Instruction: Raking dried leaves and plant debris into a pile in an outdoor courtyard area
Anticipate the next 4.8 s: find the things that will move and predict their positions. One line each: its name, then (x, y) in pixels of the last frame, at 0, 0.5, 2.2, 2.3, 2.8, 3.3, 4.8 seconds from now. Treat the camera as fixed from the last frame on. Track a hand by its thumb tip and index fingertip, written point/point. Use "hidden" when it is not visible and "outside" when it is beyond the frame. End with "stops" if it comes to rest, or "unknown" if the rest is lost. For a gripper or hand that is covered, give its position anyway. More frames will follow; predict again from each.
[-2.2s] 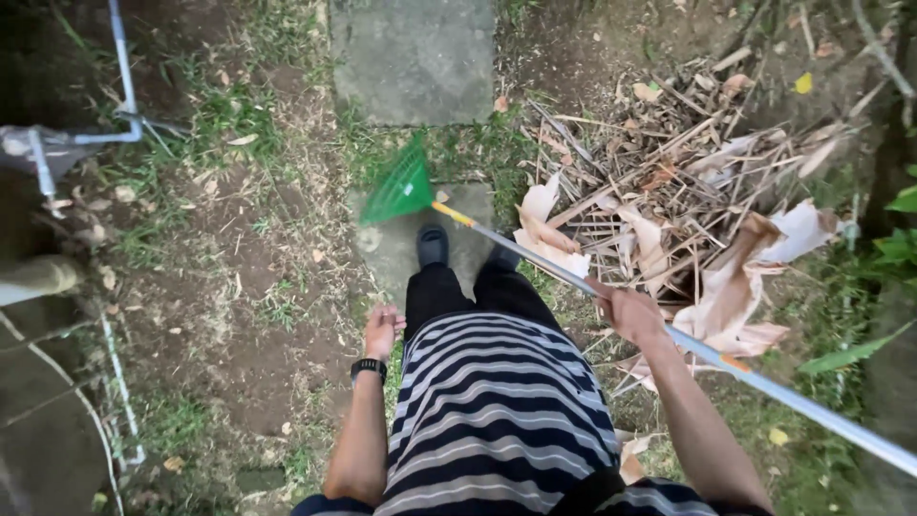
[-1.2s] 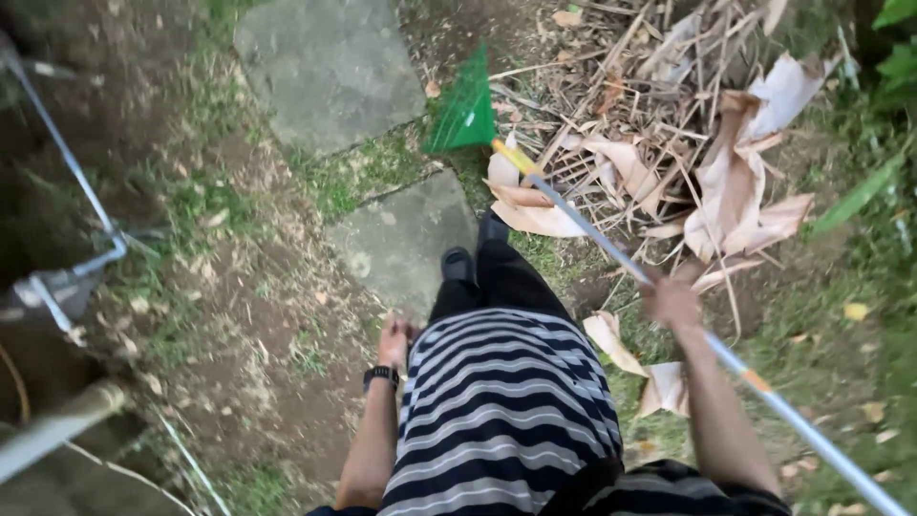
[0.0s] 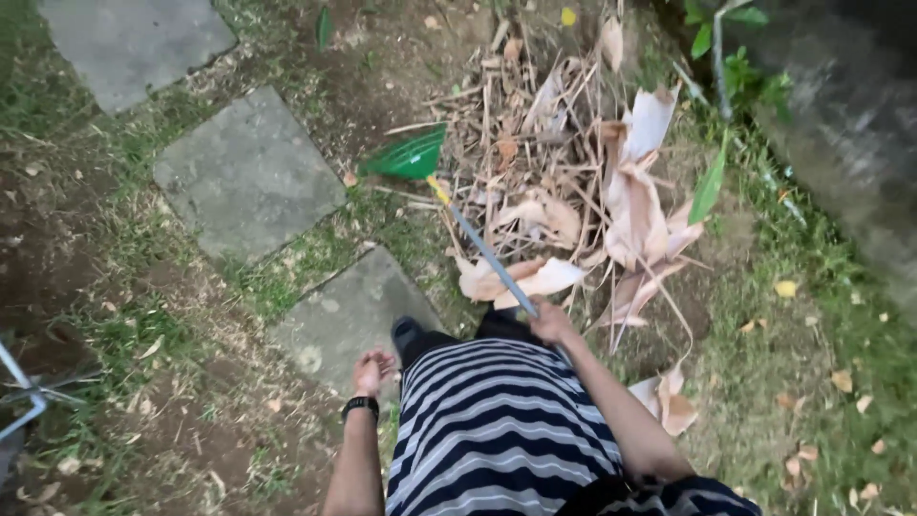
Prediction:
green rake with metal handle: (494, 264) (579, 270) (861, 490) (877, 495) (860, 456) (719, 412) outside
pile of dried stalks and husks: (559, 179) (559, 179) (724, 235) (745, 245) (759, 259) (701, 237) outside
left hand: (381, 349)/(387, 343) (527, 252)/(526, 253) (842, 473)/(845, 482) (890, 515)/outside (903, 502)/(903, 513) (644, 321)/(641, 328) outside
right hand: (528, 316)/(527, 300) (601, 308)/(595, 300) outside outside outside (806, 451)/(792, 455) outside

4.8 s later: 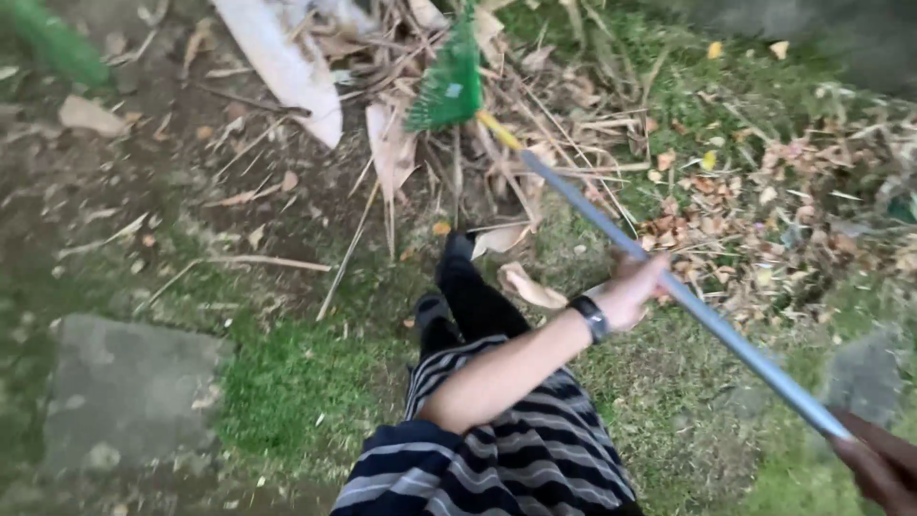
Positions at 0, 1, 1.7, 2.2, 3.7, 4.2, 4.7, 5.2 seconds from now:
green rake with metal handle: (638, 254) (559, 156) (763, 153) (751, 272) (913, 199) outside outside (863, 354)
pile of dried stalks and husks: (437, 93) (480, 55) outside (641, 88) (744, 45) (807, 108) (797, 178) (797, 178)
left hand: (669, 261)/(662, 272) (512, 161)/(501, 165) (777, 151)/(781, 167) (696, 235)/(689, 240) (823, 190)/(833, 199) outside outside (783, 316)/(779, 318)
right hand: (841, 440)/(824, 409) (668, 128)/(645, 133) outside (895, 375)/(871, 330) outside unknown

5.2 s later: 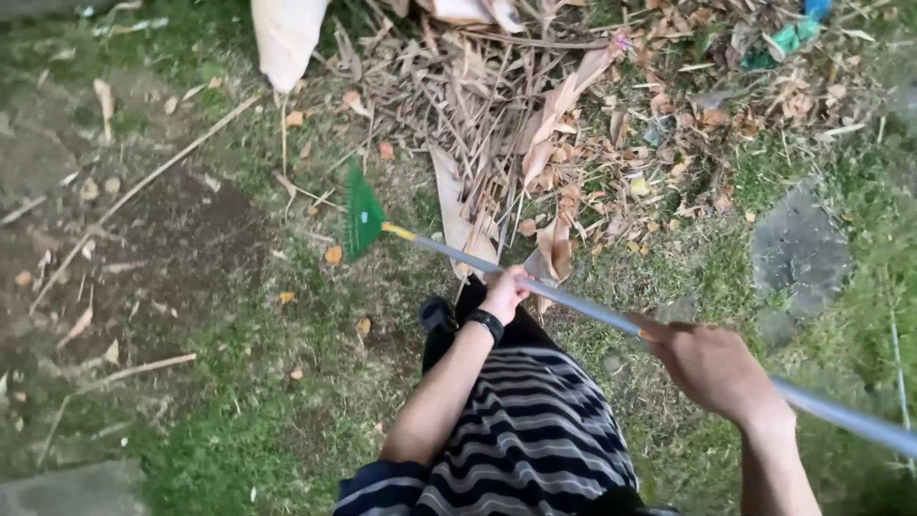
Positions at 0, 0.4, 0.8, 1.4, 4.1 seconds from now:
green rake with metal handle: (559, 297) (665, 238) (641, 241) (538, 434) outside
pile of dried stalks and husks: (480, 122) (521, 28) (551, 6) (549, 84) (549, 84)
left hand: (525, 267)/(518, 273) (653, 224)/(646, 234) (658, 241)/(650, 260) (548, 456)/(537, 437) outside
right hand: (654, 347)/(660, 354) (849, 349)/(781, 280) (724, 468)/(742, 412) outside outside

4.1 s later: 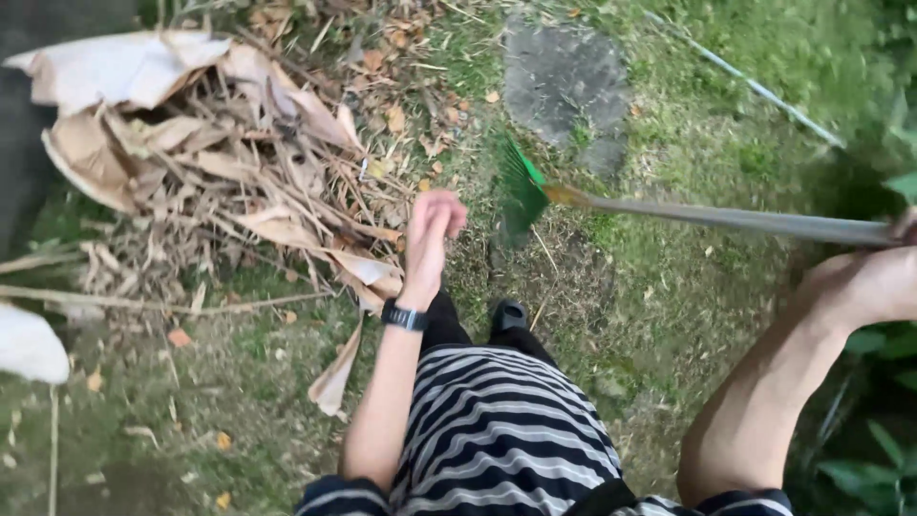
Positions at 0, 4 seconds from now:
green rake with metal handle: (702, 216) outside
left hand: (446, 206)/(454, 202) outside
right hand: outside/(910, 260) outside

